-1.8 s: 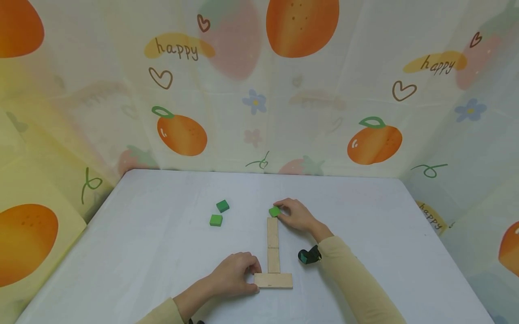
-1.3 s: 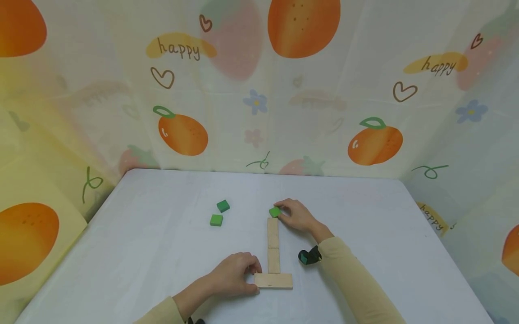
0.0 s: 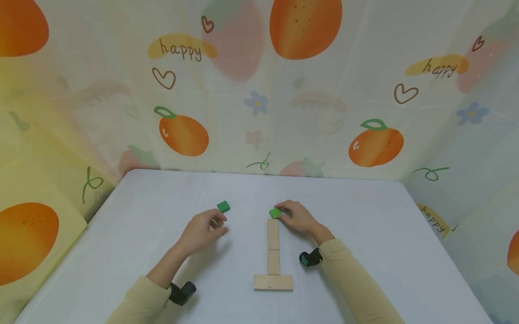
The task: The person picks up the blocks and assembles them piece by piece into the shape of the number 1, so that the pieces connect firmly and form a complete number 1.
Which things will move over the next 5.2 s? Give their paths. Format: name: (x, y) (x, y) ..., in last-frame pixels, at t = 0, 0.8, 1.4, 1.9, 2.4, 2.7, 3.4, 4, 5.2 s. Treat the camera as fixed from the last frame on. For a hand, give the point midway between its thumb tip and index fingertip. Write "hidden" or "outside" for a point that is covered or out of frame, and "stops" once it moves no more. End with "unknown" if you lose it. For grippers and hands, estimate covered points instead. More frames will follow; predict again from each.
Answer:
light green square block: (216, 221) (216, 220) (216, 220) (217, 220) (215, 220) (219, 220) (239, 213) (253, 213) (265, 215)
left hand: (222, 226) (212, 219) (213, 221) (211, 221) (210, 221) (214, 220) (234, 214) (248, 214) (260, 214)

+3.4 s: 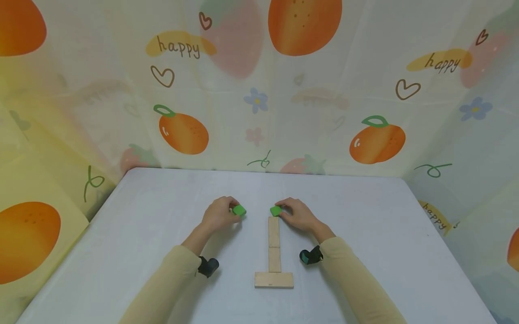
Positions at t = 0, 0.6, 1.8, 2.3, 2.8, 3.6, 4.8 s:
light green square block: (239, 211) (254, 211) (266, 213) stops
left hand: (234, 212) (249, 212) (261, 212) (261, 212) (261, 213) (261, 213) (241, 201)

